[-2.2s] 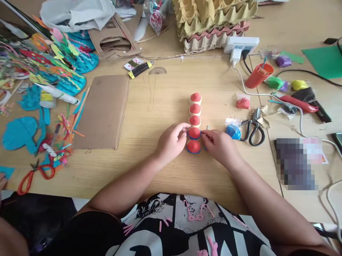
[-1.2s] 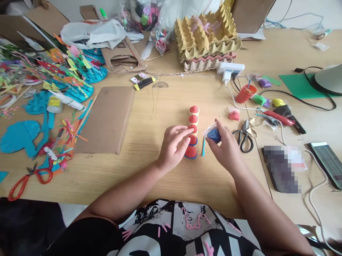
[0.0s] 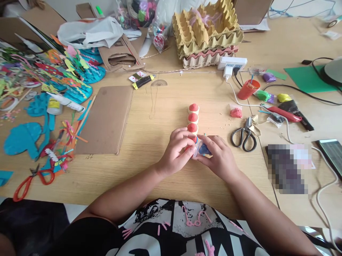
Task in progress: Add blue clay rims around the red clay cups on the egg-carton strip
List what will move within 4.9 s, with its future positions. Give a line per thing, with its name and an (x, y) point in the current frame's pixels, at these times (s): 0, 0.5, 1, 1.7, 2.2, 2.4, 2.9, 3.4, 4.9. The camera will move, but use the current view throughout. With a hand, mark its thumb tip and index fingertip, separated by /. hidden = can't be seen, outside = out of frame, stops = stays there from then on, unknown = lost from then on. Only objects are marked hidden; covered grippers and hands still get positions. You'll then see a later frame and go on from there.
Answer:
left hand: (194, 147)/(195, 150) (193, 145)/(195, 152) (189, 141)/(190, 150) (193, 147)/(194, 152) (194, 150)/(195, 155) (195, 151)/(197, 156) (194, 152)/(194, 155) (193, 152)/(194, 156) (189, 152)/(189, 159)
right hand: (195, 154)/(196, 136) (195, 154)/(196, 136) (195, 155)/(200, 138) (194, 158)/(198, 138) (192, 162)/(196, 138) (193, 164)/(196, 139) (193, 160)/(196, 138) (193, 162)/(195, 140) (198, 164)/(205, 144)

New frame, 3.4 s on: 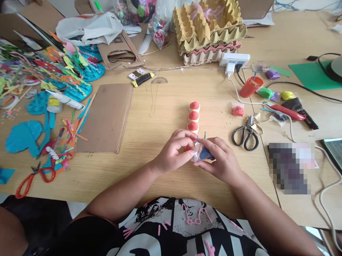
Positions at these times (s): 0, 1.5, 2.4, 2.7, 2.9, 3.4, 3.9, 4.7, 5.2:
small plastic bag of blue clay: (204, 153) (199, 146) (208, 150) (206, 150) (205, 152) (203, 154) (204, 151) (205, 146) (205, 148)
left hand: (193, 151)/(194, 155) (190, 150)/(189, 158) (199, 154)/(202, 145) (199, 155)/(202, 144) (201, 155)/(203, 146) (197, 151)/(199, 150) (197, 152)/(200, 153) (198, 153)/(197, 134) (197, 151)/(194, 136)
right hand: (194, 161)/(196, 139) (199, 163)/(206, 143) (201, 157)/(204, 145) (203, 157)/(204, 150) (202, 157)/(203, 151) (198, 160)/(199, 154) (202, 152)/(201, 150) (203, 149)/(204, 139) (200, 152)/(201, 140)

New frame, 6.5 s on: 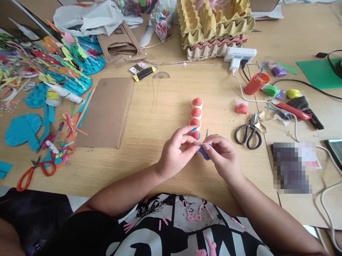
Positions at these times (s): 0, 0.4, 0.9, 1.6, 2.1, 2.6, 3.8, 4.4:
small plastic bag of blue clay: (206, 151) (206, 154) (221, 141) (227, 139) stops
piece of blue clay: (193, 130) (192, 135) (188, 124) (206, 148) (211, 143) hidden (208, 146) (200, 147)
left hand: (200, 147)/(197, 127) (201, 148)/(194, 134) (167, 118)/(189, 124) (180, 132)/(208, 146) (195, 144)/(205, 129) (202, 150)/(204, 148) (196, 142)/(198, 134) (199, 146)/(199, 146)
right hand: (203, 146)/(204, 147) (203, 147)/(204, 149) (220, 135)/(218, 137) (204, 150)/(203, 142) (210, 145)/(208, 141) (203, 150)/(197, 151) (210, 138)/(206, 154) (202, 146)/(199, 152)

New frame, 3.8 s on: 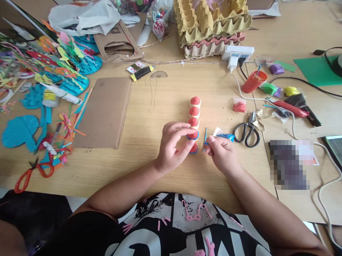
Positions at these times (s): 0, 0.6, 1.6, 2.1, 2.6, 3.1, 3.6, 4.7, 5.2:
piece of blue clay: (206, 144) (198, 145) (220, 131) (199, 147) (201, 147) (200, 150) (199, 144) stops
left hand: (193, 140)/(196, 132) (197, 145)/(197, 144) (173, 128)/(179, 120) (203, 150)/(201, 144) (199, 147)/(198, 148) (199, 152)/(197, 153) (196, 145)/(195, 145) stops
right hand: (208, 136)/(204, 153) (199, 144)/(197, 151) (224, 127)/(221, 142) (205, 142)/(203, 157) (195, 154)/(195, 143) (201, 150)/(202, 156) (204, 145)/(204, 145) (207, 142)/(203, 152) (205, 143)/(204, 146)

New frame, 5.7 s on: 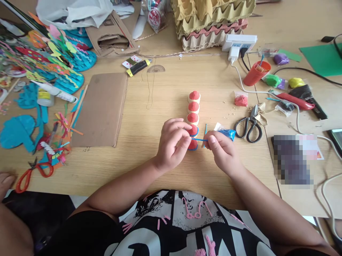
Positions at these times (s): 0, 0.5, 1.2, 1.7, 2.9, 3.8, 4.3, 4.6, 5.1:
egg-carton strip with red clay cups: (193, 119) (193, 119) (193, 119) (193, 119) (196, 122) stops
piece of blue clay: (199, 140) (199, 129) (195, 123) (193, 123) (196, 127) (198, 128) (200, 130) stops
left hand: (189, 136)/(190, 142) (190, 128)/(189, 128) (188, 122)/(188, 124) (187, 122)/(187, 123) (190, 124)/(188, 126) (193, 131)/(190, 125) (193, 132)/(191, 127) (193, 132)/(191, 128) (188, 128)/(188, 126)
right hand: (209, 136)/(206, 148) (205, 128)/(203, 132) (198, 121)/(199, 124) (193, 121)/(196, 124) (204, 125)/(203, 127) (206, 126)/(205, 126) (207, 128)/(207, 127) (207, 129)/(207, 128) (204, 131)/(205, 128)

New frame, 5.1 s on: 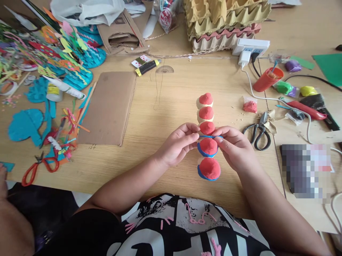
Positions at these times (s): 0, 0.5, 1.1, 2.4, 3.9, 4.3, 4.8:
egg-carton strip with red clay cups: (207, 130) (207, 131) (205, 131) (209, 137) (208, 139) stops
piece of blue clay: (209, 137) (208, 137) (206, 136) (214, 142) (209, 145) stops
left hand: (198, 133)/(197, 130) (201, 141)/(196, 131) (197, 130)/(194, 130) (198, 136)/(206, 136) (202, 137)/(199, 135) (201, 135)/(196, 133) (202, 136)/(195, 133)
right hand: (214, 137)/(214, 134) (217, 136)/(216, 135) (216, 135)/(213, 136) (215, 144)/(214, 139) (212, 150)/(209, 144) stops

